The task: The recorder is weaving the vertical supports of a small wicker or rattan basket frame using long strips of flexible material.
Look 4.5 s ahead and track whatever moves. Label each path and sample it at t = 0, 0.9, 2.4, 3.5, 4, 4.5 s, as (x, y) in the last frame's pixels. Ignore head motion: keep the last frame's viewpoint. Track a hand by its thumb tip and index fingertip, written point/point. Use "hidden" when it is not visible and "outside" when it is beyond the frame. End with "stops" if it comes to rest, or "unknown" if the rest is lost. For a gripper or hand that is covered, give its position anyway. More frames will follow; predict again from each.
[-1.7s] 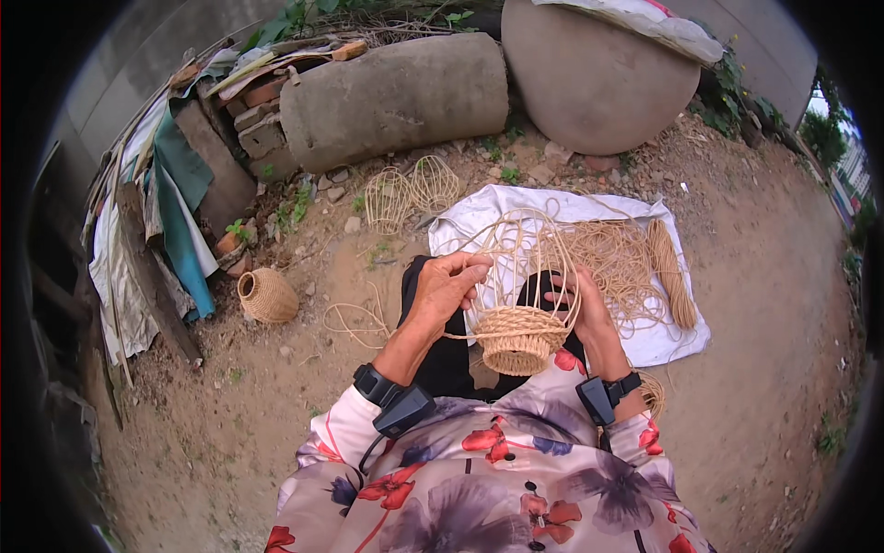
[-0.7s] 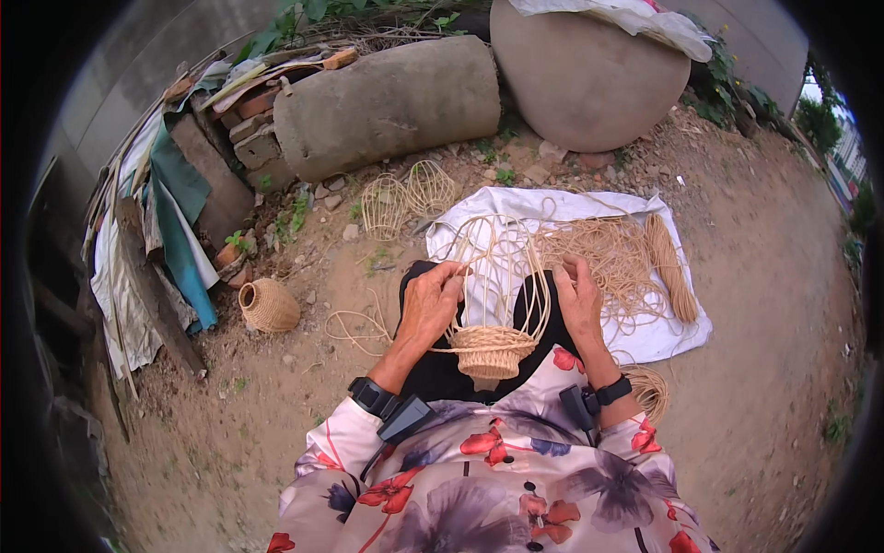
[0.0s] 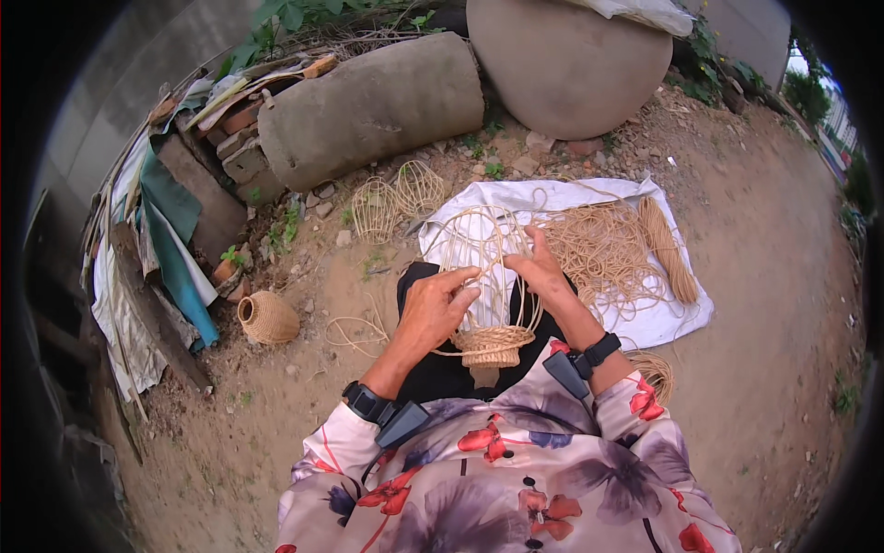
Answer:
partly woven wicker basket: (489, 300) (492, 302) (477, 303) (497, 289) (497, 290) (552, 259)
long tan weaving strand: (478, 278) (427, 305) (359, 280) (429, 311) (421, 309) (374, 329)
left hand: (465, 287)/(470, 271) (360, 310)/(354, 289) (398, 289)/(409, 291) (446, 294)/(444, 287) (439, 292)/(434, 274) (233, 379)/(227, 375)
right hand: (504, 262)/(526, 230) (523, 262)/(533, 243) (503, 261)/(501, 250) (523, 251)/(508, 248) (524, 251)/(507, 256) (578, 258)/(557, 262)

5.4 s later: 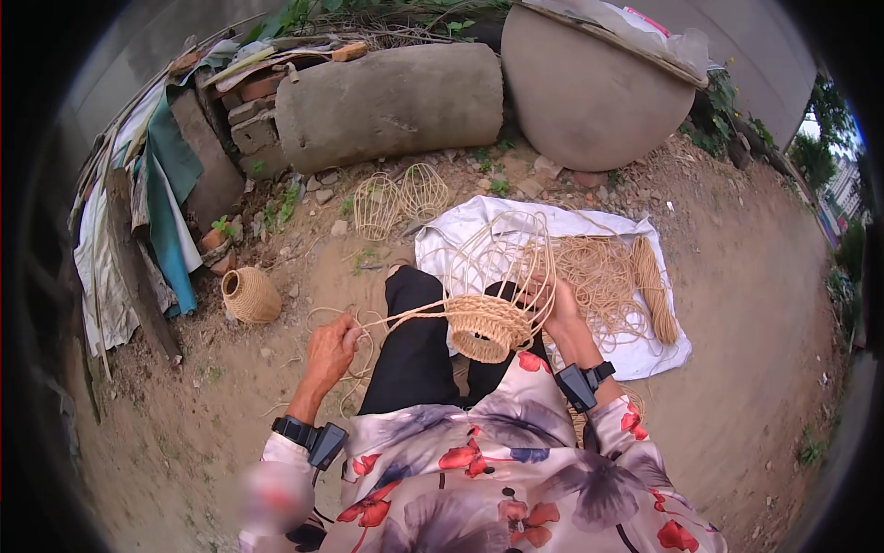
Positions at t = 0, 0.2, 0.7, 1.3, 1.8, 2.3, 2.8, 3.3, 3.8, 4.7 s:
partly woven wicker basket: (499, 294) (495, 290) (520, 285) (510, 298) (529, 296) (528, 295) (478, 304) (481, 316) (476, 320) (474, 312)
long tan weaving strand: (398, 317) (398, 299) (380, 341) stops
long tan weaving strand: (414, 318) (414, 318) (451, 287) (426, 253) (437, 256) (446, 245) (442, 248) (444, 264) (458, 305) (420, 340)
left hand: (362, 329)/(357, 325) (357, 320)/(351, 311) (436, 290)/(431, 298) (462, 297)/(456, 277) (456, 300)/(453, 293) (473, 292)/(468, 287) (454, 296)/(458, 290) (465, 312)/(465, 304) (447, 316)/(453, 300) (407, 325)/(403, 309)
right hand: (545, 273)/(533, 276) (539, 265)/(526, 270) (557, 265)/(536, 257) (552, 278)/(527, 267) (557, 279)/(532, 269) (543, 278)/(520, 268) (550, 263)/(545, 255) (495, 257)/(516, 237) (492, 262)/(514, 234) (510, 262)/(529, 231)

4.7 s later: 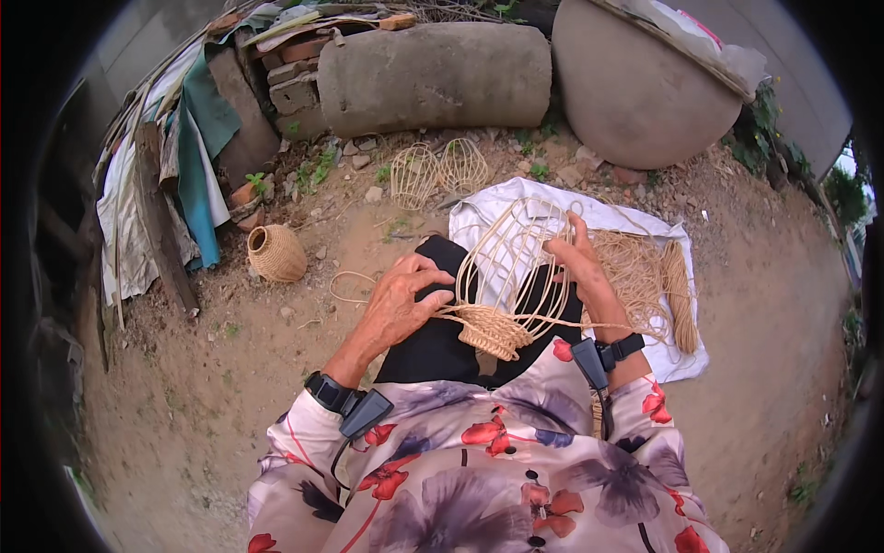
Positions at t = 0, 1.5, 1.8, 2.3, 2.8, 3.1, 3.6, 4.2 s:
partly woven wicker basket: (506, 290) (519, 302) (521, 302) (511, 304) (511, 303) (507, 305) (521, 295) (507, 298)
long tan weaving strand: (449, 312) (487, 300) (489, 300) (472, 295) (482, 266) (478, 282) (391, 294) (487, 308)
left hand: (438, 295)/(436, 278) (497, 291)/(497, 277) (485, 283)/(482, 270) (467, 286)/(467, 276) (472, 288)/(482, 271) (477, 297)/(479, 279) (281, 282)/(286, 277) (466, 317)/(458, 314)
right hand: (548, 244)/(568, 216) (565, 261)/(571, 226) (571, 264)/(574, 228) (560, 262)/(564, 232) (525, 265)/(551, 223) (530, 270)/(547, 230) (563, 264)/(565, 237) (536, 259)/(548, 231)

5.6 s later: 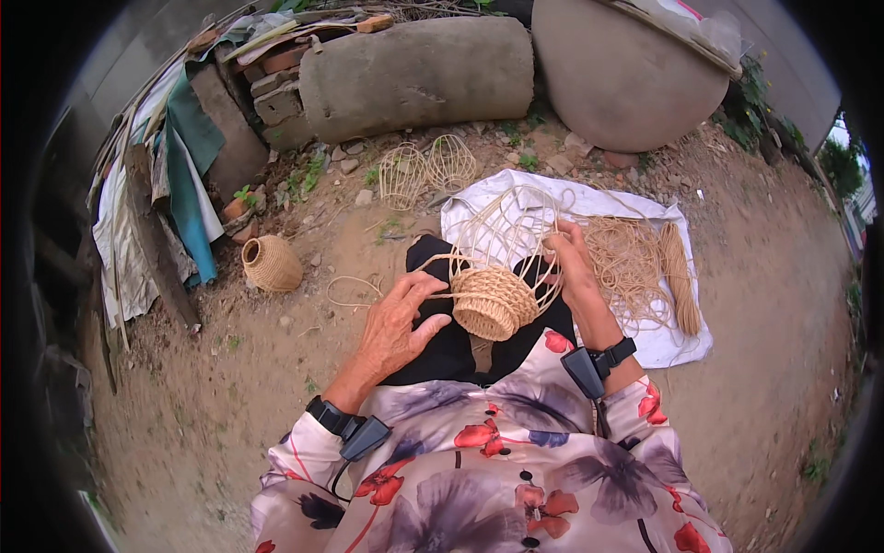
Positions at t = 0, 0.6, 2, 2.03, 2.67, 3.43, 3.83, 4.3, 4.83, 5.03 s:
partly woven wicker basket: (500, 276) (511, 275) (501, 294) (501, 294) (497, 293) (495, 289) (498, 292) (493, 301) stops
long tan weaving strand: (435, 257) (435, 257) (448, 245) (449, 244) (435, 279) (442, 248) (459, 262) (427, 304) (454, 258) (455, 254)
long tan weaving strand: (442, 296) (362, 291) hidden hidden (423, 312) stops
left hand: (440, 320)/(438, 286) (285, 296)/(283, 292) (476, 291)/(477, 268) (474, 292)/(477, 266) (422, 294)/(424, 295) (454, 276)/(462, 270) (481, 295)/(495, 274) (398, 306)/(401, 294) (454, 278)/(456, 279) (456, 283)/(458, 273)
right hand: (548, 236)/(551, 226) (564, 246)/(560, 234) (543, 267)/(543, 243) (543, 267)/(543, 243) (548, 267)/(549, 245) (550, 263)/(561, 245) (523, 236)/(542, 215) (526, 248)/(540, 224) stops

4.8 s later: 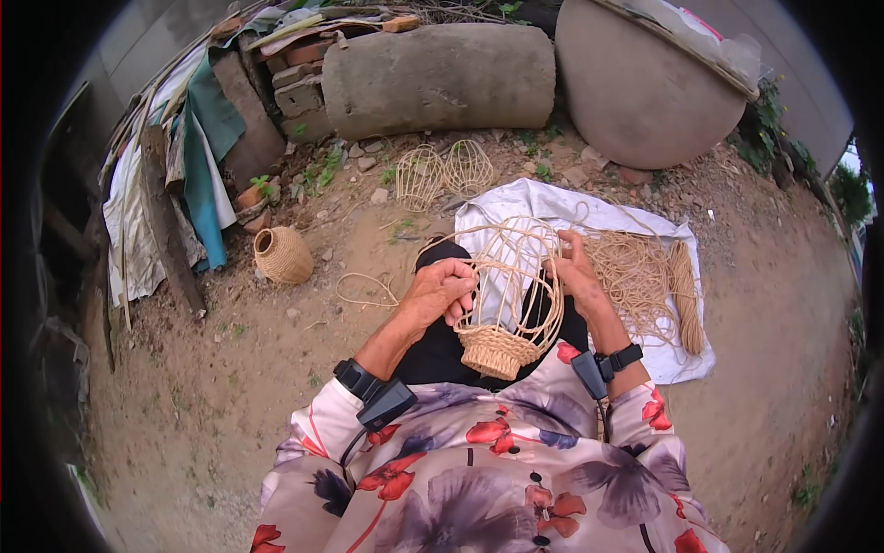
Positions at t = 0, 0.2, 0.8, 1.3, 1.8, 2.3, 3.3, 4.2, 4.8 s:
long tan weaving strand: (472, 263) (473, 259) (455, 291) (462, 309) (411, 295) (418, 297) (431, 368) (431, 368) hidden
long tan weaving strand: (444, 313) (444, 313) (444, 313) (444, 313) (444, 313) (444, 313) (461, 253) (473, 248) (510, 265)
left hand: (472, 282)/(473, 283) (473, 287)/(476, 277) (429, 291)/(424, 273) (458, 311)/(461, 300) (368, 291)/(366, 273) (394, 302)/(394, 301) (469, 299)/(469, 293) (472, 298)/(472, 276) (494, 288)/(501, 259)
right hand: (544, 262)/(558, 234) (547, 261)/(560, 233) (548, 264)/(560, 241) (552, 266)/(561, 238) (552, 271)/(560, 240) (555, 270)/(560, 242) (560, 272)/(562, 243) (580, 261)/(589, 245) (545, 284)/(557, 253)

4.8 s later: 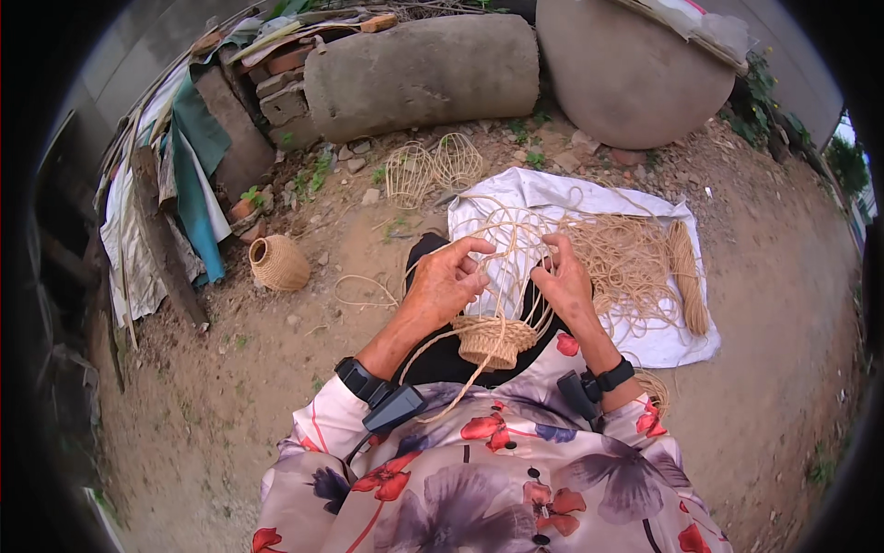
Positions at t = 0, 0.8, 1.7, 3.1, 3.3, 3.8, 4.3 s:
partly woven wicker basket: (499, 297) (502, 301) (501, 296) (527, 281) (513, 292) (497, 288) (499, 286)
long tan weaving strand: (489, 259) (482, 293) (466, 288) (442, 261) (462, 286) (494, 297) (452, 277)
left hand: (482, 282)/(487, 252) (480, 283)/(481, 265) (452, 276)/(449, 259) (434, 300)/(435, 302) (454, 273)/(462, 279) (489, 278)/(486, 295) (472, 303)/(466, 303)
right hand: (536, 274)/(547, 242) (550, 267)/(557, 245) (547, 270)/(550, 250) (563, 275)/(566, 262) (557, 277)/(560, 262) (531, 267)/(546, 247) (522, 279)/(544, 244)

